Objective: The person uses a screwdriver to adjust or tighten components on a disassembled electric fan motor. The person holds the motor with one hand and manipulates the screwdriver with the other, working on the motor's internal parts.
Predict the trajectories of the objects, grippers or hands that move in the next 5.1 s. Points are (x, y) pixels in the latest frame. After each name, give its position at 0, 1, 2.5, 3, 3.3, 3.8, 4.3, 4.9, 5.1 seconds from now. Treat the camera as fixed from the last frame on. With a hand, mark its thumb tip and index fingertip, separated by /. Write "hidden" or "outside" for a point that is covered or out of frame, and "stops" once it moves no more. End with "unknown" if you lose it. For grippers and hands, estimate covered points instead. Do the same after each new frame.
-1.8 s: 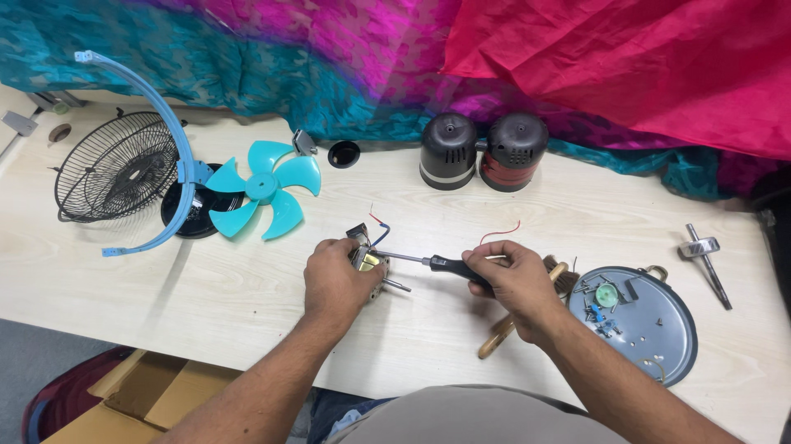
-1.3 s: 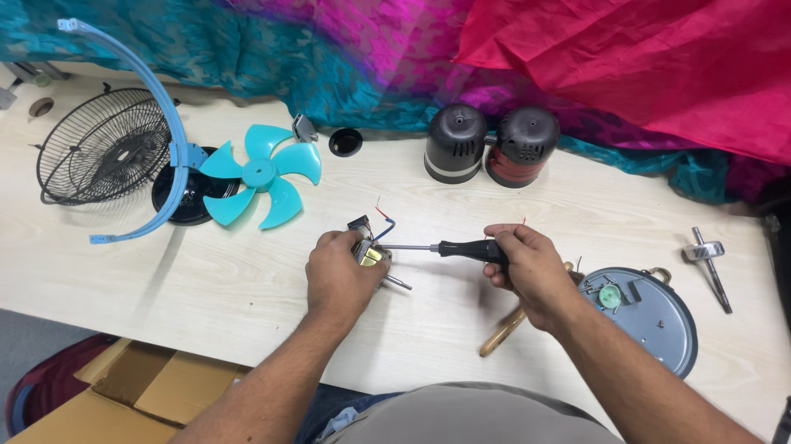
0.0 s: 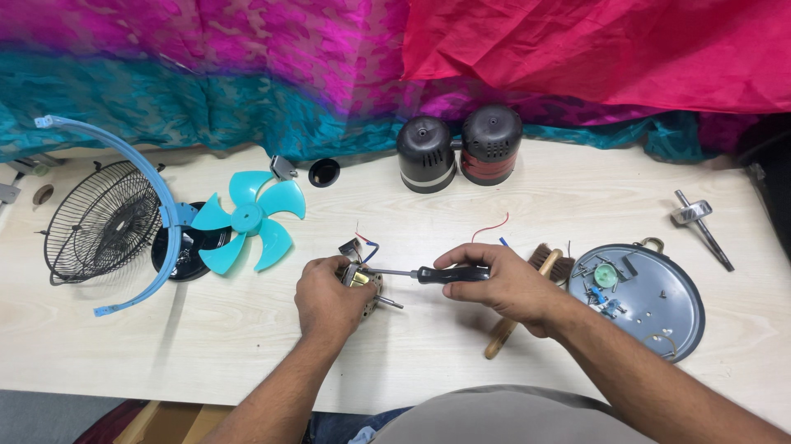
black-handled screwdriver: (426, 275) (424, 281) (424, 287) stops
right hand: (438, 291)/(430, 272) (452, 280)/(443, 287) (439, 285)/(432, 295) (442, 285)/(429, 295) (441, 291)/(429, 291) (439, 297)/(434, 281) (442, 303)/(434, 298) (441, 301)/(433, 302) (443, 295)/(437, 302)

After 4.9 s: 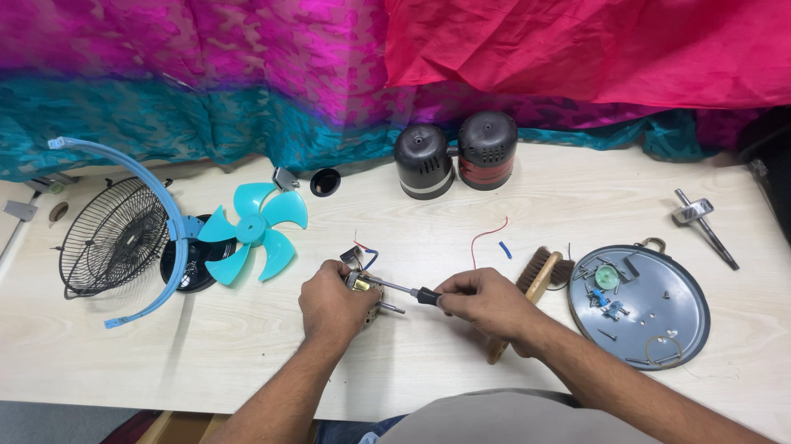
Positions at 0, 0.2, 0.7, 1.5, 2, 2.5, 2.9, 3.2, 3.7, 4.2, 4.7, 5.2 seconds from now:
black-handled screwdriver: (425, 296) (425, 296) (431, 298) (433, 294) (439, 298) (439, 302) (442, 300) (444, 303) (443, 303) (442, 305) (444, 304) (446, 312)
left hand: (377, 295)/(350, 279) (377, 296)/(349, 279) (381, 296)/(353, 280) (381, 299)/(354, 281) (388, 301)/(362, 281) (390, 301)/(363, 280) stops
right hand: (445, 306)/(437, 307) (446, 299)/(441, 306) (450, 291)/(448, 313) (445, 303)/(438, 294) (450, 312)/(446, 296) (447, 312)/(444, 301) (449, 302)/(448, 300) (459, 297)/(455, 311) (452, 303)/(451, 309) (440, 313)/(446, 300) (444, 314)/(452, 304) (454, 307)/(448, 326)

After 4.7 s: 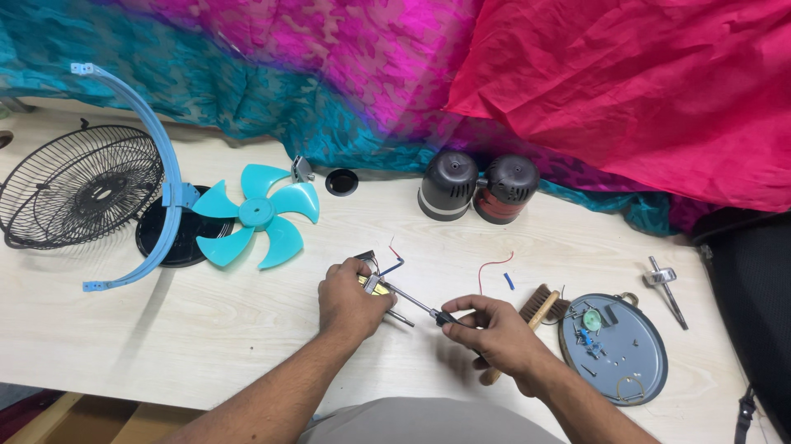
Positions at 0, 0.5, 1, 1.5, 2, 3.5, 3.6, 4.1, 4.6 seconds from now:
metal fan motor with wires: (376, 289) (376, 289) (377, 288) (374, 278) (361, 265) (359, 266) (360, 265) (366, 276) (370, 289)
black-handled screwdriver: (442, 318) (442, 326) (441, 323) (441, 296) (431, 247) (433, 266) (434, 263) (437, 253) (415, 254)
left hand: (393, 302)/(368, 276) (392, 304)/(367, 278) (393, 305)/(368, 279) (390, 289)/(363, 266) (379, 272)/(352, 255) (376, 272)/(350, 256) (376, 272)/(348, 256) (382, 270)/(355, 259) (374, 278)/(352, 266)
right hand: (445, 327)/(447, 320) (454, 322)/(439, 340) (449, 323)/(439, 337) (465, 281)/(453, 295) (463, 228)/(471, 226) (490, 267)/(485, 274) (485, 257)/(477, 262) (476, 247)/(490, 237) (450, 243)/(455, 219)

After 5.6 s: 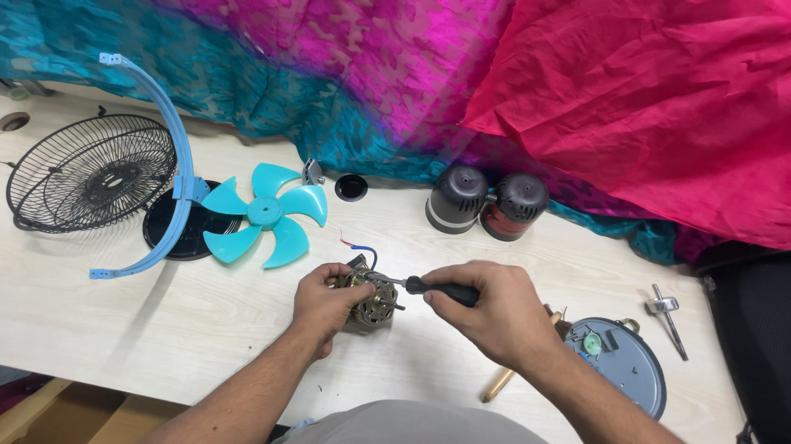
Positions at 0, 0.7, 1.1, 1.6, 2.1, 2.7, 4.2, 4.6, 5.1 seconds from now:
metal fan motor with wires: (370, 300) (371, 299) (374, 300) (375, 301) (377, 302) (390, 309) (396, 318) stops
black-handled screwdriver: (415, 285) (414, 290) (420, 288) (419, 298) (454, 282) (436, 273) (473, 272) (494, 275) (514, 269)
small metal screw: hidden hidden hidden hidden hidden hidden (433, 286) (447, 287) (463, 281)
left hand: (372, 290)/(354, 273) (374, 291)/(356, 274) (377, 292)/(360, 273) (381, 299)/(363, 277) (383, 303)/(358, 274) (406, 311)/(385, 289) (284, 255)/(277, 246) (297, 247)/(295, 248) (471, 264)/(465, 272)
right hand: (422, 292)/(420, 275) (438, 284)/(440, 302) (421, 300)/(435, 272) (425, 321)/(428, 294) (489, 283)/(463, 300) (405, 302)/(418, 296) (440, 290)/(453, 291) (456, 291)/(471, 288) (466, 289)/(477, 284)

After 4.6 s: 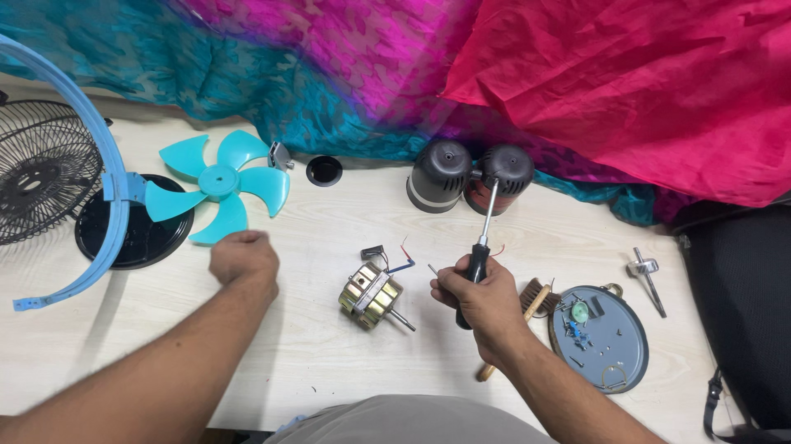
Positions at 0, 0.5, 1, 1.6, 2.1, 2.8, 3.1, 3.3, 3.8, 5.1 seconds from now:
metal fan motor with wires: (370, 296) (370, 296) (370, 296) (370, 296) (370, 296) (378, 286) (379, 282) (380, 283) (379, 275) (397, 229)
black-handled screwdriver: (480, 253) (501, 246) (502, 242) (550, 247) (610, 291) (494, 254) (486, 253) (484, 258) (455, 277) (468, 231)
small metal screw: (433, 269) (450, 263) (458, 263) hidden hidden hidden hidden hidden hidden hidden
left hand: (265, 237)/(264, 238) (457, 245)/(451, 253) (456, 261)/(450, 275) (455, 277)/(438, 266) (422, 304)/(393, 234) (393, 321)/(369, 261) (394, 319)/(371, 260) (395, 319)/(371, 260) (397, 315)/(371, 260) (406, 261)/(395, 214)
right hand: (442, 273)/(457, 268) (454, 271)/(464, 265) (454, 271)/(465, 268) (506, 274)/(518, 274) (584, 312)/(590, 312) (471, 277)/(471, 271) (466, 278)/(466, 273) (466, 284)/(465, 278) (446, 300)/(440, 291) (446, 244)/(437, 229)

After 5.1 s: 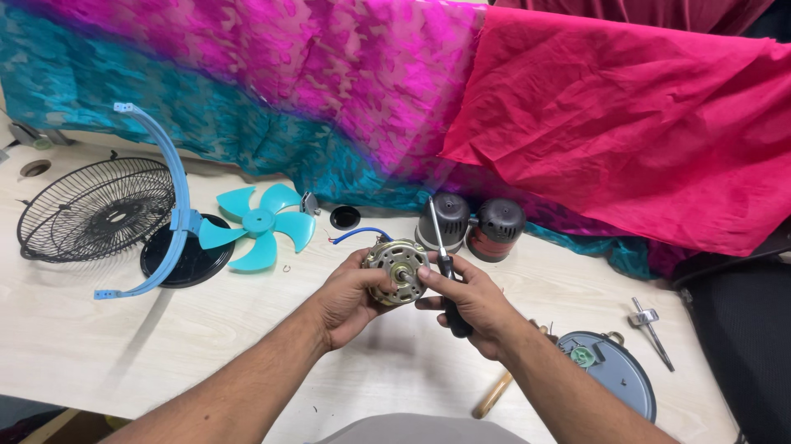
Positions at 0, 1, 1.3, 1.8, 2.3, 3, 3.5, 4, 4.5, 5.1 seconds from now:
metal fan motor with wires: (395, 271) (396, 294) (388, 286) (360, 268) (360, 266) (345, 279) (346, 282) (349, 289) (337, 281) (323, 275)
black-handled screwdriver: (445, 263) (447, 270) (453, 261) (447, 253) (440, 260) (441, 261) (438, 271) (436, 276) (428, 270) (424, 268)
left hand: (391, 284)/(388, 252) (409, 276)/(398, 274) (397, 278)/(372, 259) (381, 267)/(368, 233) (383, 271)/(372, 234) (370, 283)/(357, 244) (372, 281)/(359, 243) (375, 289)/(366, 250) (374, 279)/(365, 240) (364, 271)/(348, 233)
right hand: (423, 270)/(421, 263) (420, 285)/(426, 271) (443, 281)/(436, 263) (463, 260)/(453, 255) (458, 272)/(448, 263) (461, 267)/(452, 262) (457, 274)/(448, 270) (458, 279)/(448, 275) (448, 282)/(441, 269) (446, 274)/(437, 267)

